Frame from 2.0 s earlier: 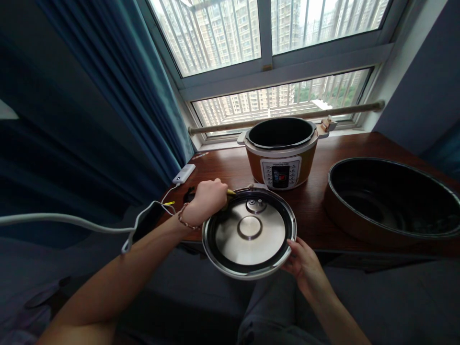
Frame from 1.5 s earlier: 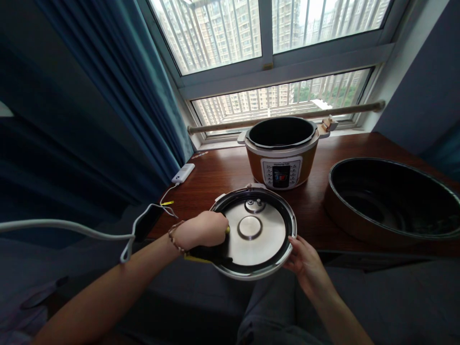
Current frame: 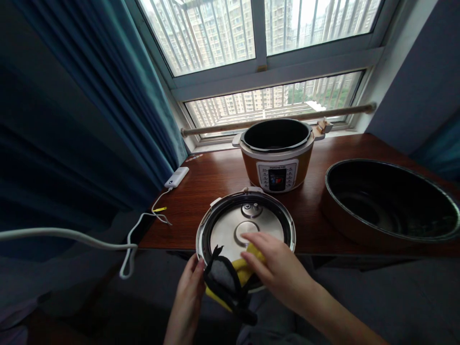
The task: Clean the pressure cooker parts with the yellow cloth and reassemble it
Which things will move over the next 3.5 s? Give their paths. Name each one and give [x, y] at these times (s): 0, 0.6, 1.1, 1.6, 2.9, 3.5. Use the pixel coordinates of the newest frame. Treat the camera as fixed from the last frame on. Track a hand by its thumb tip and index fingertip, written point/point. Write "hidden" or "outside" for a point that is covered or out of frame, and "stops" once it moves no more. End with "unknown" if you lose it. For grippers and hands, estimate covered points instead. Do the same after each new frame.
yellow cloth with dark backing: [234, 276] [264, 267] [257, 201] [269, 216] hidden [247, 213]
round steel pressure cooker lid: [246, 240] [246, 240] [246, 240] [247, 241] [245, 241] [215, 224]
left hand: [207, 257]/[209, 250] [206, 255]/[204, 246] [206, 255]/[204, 247] [208, 255]/[205, 246] [207, 256]/[203, 248] [184, 245]/[182, 238]
right hand: [245, 254]/[240, 240] [263, 268]/[273, 270] [256, 199]/[254, 204] [264, 219]/[269, 219] unknown

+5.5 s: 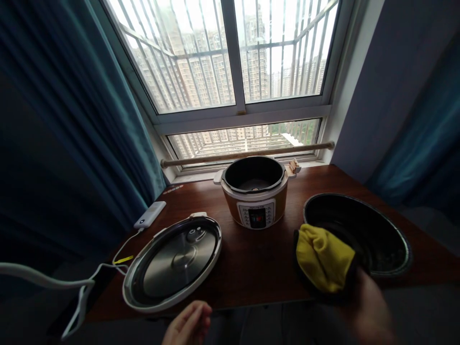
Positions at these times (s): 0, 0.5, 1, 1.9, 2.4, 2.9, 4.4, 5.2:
yellow cloth with dark backing: hidden hidden [297, 166] [310, 158] [319, 152] [287, 183] [289, 190] [284, 195]
gold and white pressure cooker base: [254, 193] [254, 193] [254, 192] [257, 197] [259, 201] [256, 202] stops
left hand: [204, 298]/[205, 304] [213, 177]/[214, 184] [218, 175]/[218, 182] unknown

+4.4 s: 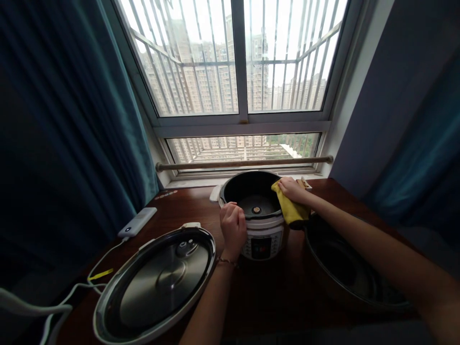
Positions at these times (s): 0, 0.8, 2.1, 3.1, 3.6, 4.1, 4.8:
yellow cloth with dark backing: [290, 204] [285, 210] [286, 209] [270, 186] [279, 195] [276, 206] [268, 249]
left hand: [240, 211]/[244, 219] [239, 212]/[243, 220] [239, 211]/[244, 219] [239, 211]/[244, 218] [239, 212]/[244, 219] [240, 212]/[244, 219] [233, 212]/[239, 206]
right hand: [278, 183]/[279, 188] [281, 187]/[280, 192] [284, 189]/[280, 191] [268, 171]/[268, 170] [272, 182]/[275, 178] [293, 201]/[287, 201] [282, 228]/[274, 229]

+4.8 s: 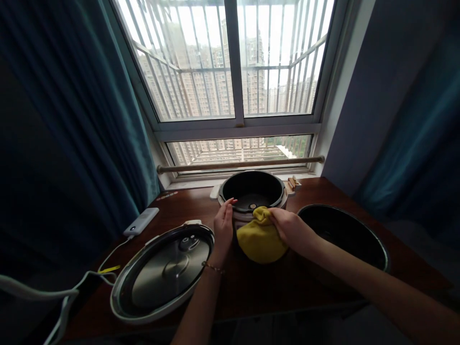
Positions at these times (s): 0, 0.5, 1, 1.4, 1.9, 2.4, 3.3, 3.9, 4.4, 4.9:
yellow cloth with dark backing: [260, 236] [236, 228] [237, 209] [242, 212] [244, 212] [236, 210] [228, 202] [222, 197] [237, 181] [252, 175]
left hand: [230, 206]/[236, 201] [231, 216]/[232, 215] [228, 207]/[229, 202] [248, 211]/[249, 208] [253, 208]/[254, 210] [236, 205]/[242, 206] [229, 198]/[232, 201] [227, 191]/[229, 191] [233, 182]/[238, 177] [248, 174]/[252, 173]
right hand: [272, 217]/[266, 219] [242, 221]/[240, 202] [271, 215]/[270, 204] [273, 217]/[270, 205] stops

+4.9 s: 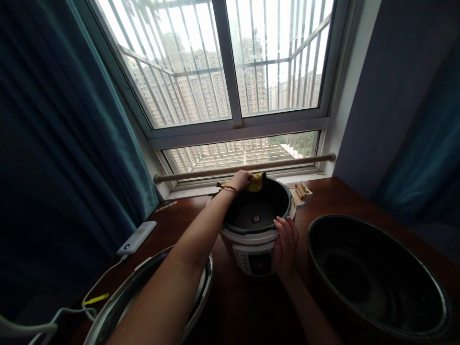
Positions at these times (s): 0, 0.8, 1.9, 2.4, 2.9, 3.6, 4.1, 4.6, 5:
yellow cloth with dark backing: [254, 182] [236, 187] [215, 213] [224, 226] [255, 243] [219, 216] [241, 238] [246, 257] [254, 262]
gold and white pressure cooker base: [256, 225] [256, 228] [255, 230] [255, 230] [256, 229] [255, 230] [255, 231] [254, 237] [257, 226]
left hand: [249, 181]/[253, 179] [229, 190]/[234, 185] [224, 208]/[225, 212] [236, 221]/[238, 224] [262, 228]/[257, 234] [225, 206]/[225, 208] [240, 234]/[237, 238] [241, 225]/[246, 222] [221, 201]/[223, 197]
right hand: [279, 240]/[274, 223] [280, 239]/[274, 223] [281, 241]/[275, 224] [281, 242]/[275, 224] [281, 241]/[275, 225] [281, 241]/[275, 224] [281, 244]/[275, 225] [244, 245]/[245, 226] [245, 233]/[252, 233]

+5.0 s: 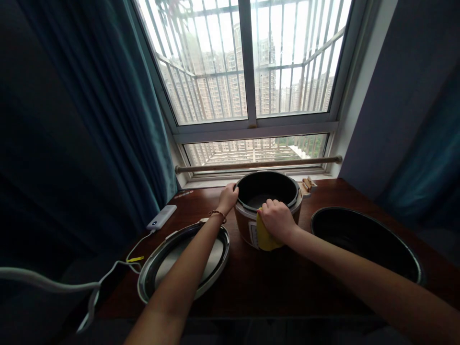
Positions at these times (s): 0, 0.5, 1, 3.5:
yellow cloth with dark backing: [267, 232] [297, 210] [293, 186] [273, 178]
right hand: [260, 209]/[265, 212] [283, 191]/[289, 196] [274, 179]/[276, 181] [266, 191]/[263, 189]

